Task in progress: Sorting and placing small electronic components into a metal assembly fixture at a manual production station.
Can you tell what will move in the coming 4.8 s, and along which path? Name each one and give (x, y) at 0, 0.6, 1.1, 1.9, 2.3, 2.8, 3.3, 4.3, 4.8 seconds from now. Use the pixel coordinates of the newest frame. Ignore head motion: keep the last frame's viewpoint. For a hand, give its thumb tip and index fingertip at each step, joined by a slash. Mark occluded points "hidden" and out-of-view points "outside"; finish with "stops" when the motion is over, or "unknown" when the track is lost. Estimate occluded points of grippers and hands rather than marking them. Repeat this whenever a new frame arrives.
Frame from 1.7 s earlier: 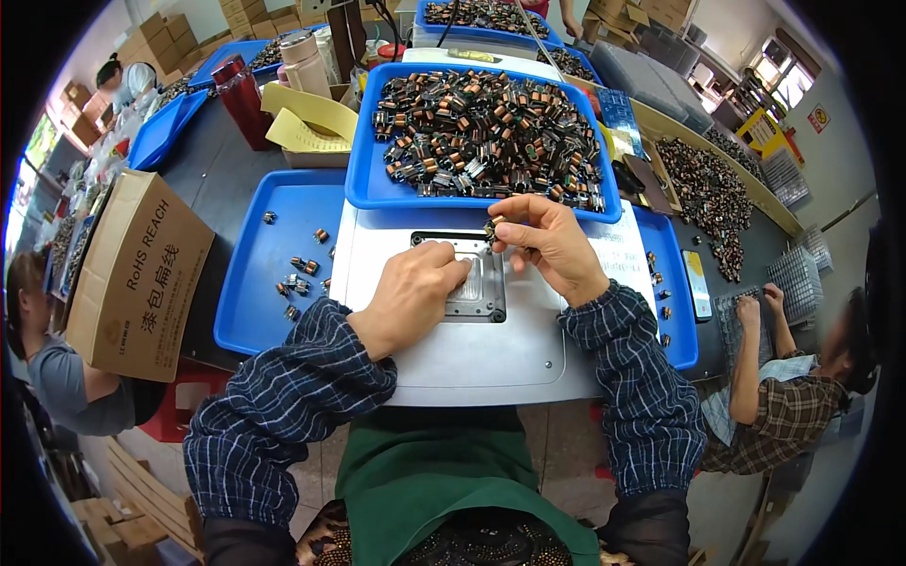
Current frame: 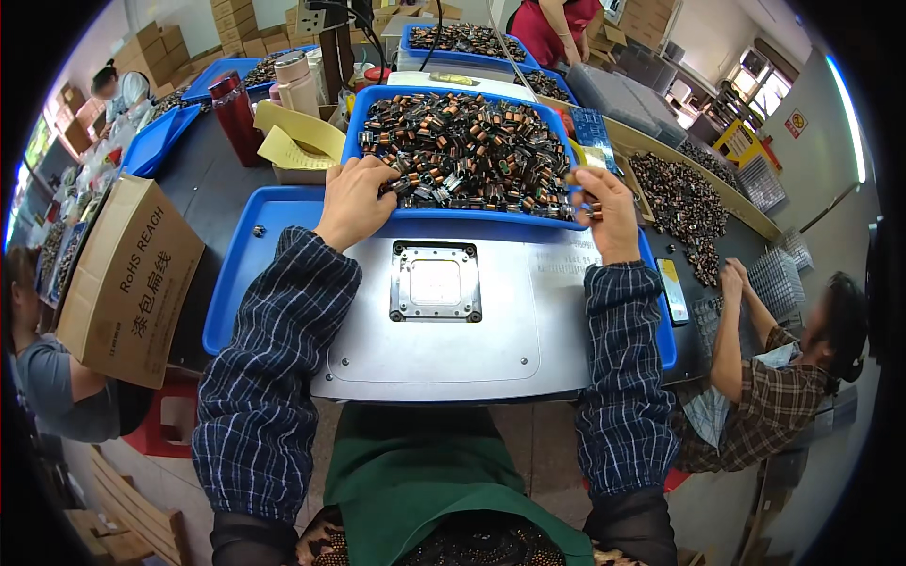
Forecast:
small copper coil component: (586, 207) (512, 294) (512, 294) (512, 294) (512, 294) (512, 294) (512, 294) hidden hidden
small copper coil component: hidden (399, 188) (395, 193) (389, 229) (413, 250) hidden hidden hidden hidden
small copper coil component: hidden (547, 196) (431, 277) (555, 203) (597, 179) hidden hidden hidden hidden
small copper coil component: hidden hidden hidden hidden hidden (533, 192) (461, 240) (434, 276) (432, 280)
left hand: (391, 190)/(389, 177) (406, 198)/(401, 184) (399, 198)/(399, 186) (393, 238)/(399, 218) (413, 256)/(415, 234) (436, 280)/(442, 266) (422, 273)/(433, 260) (420, 201)/(412, 180) (406, 201)/(410, 185)
right hand: (585, 168)/(574, 171) (542, 200)/(542, 187) (435, 282)/(426, 270) (512, 203)/(508, 187) (601, 188)/(606, 175) (533, 191)/(548, 187) (470, 246)/(457, 227) (445, 281)/(433, 270) (444, 284)/(438, 282)

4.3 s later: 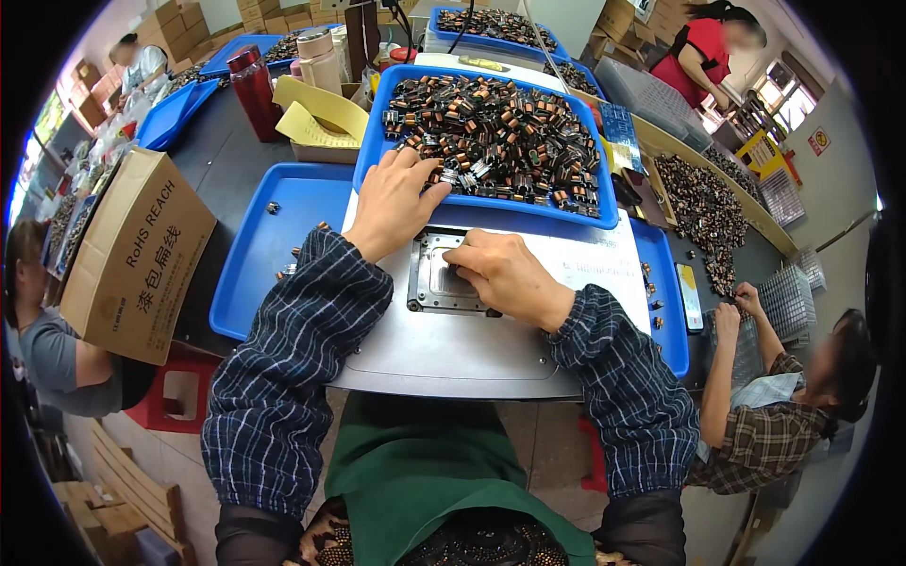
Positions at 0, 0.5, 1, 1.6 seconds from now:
small copper coil component: hidden (420, 178) (434, 206) (435, 223)
left hand: (443, 186)/(435, 164) (428, 185)/(433, 168) (437, 214)/(442, 193) (436, 229)/(443, 210)

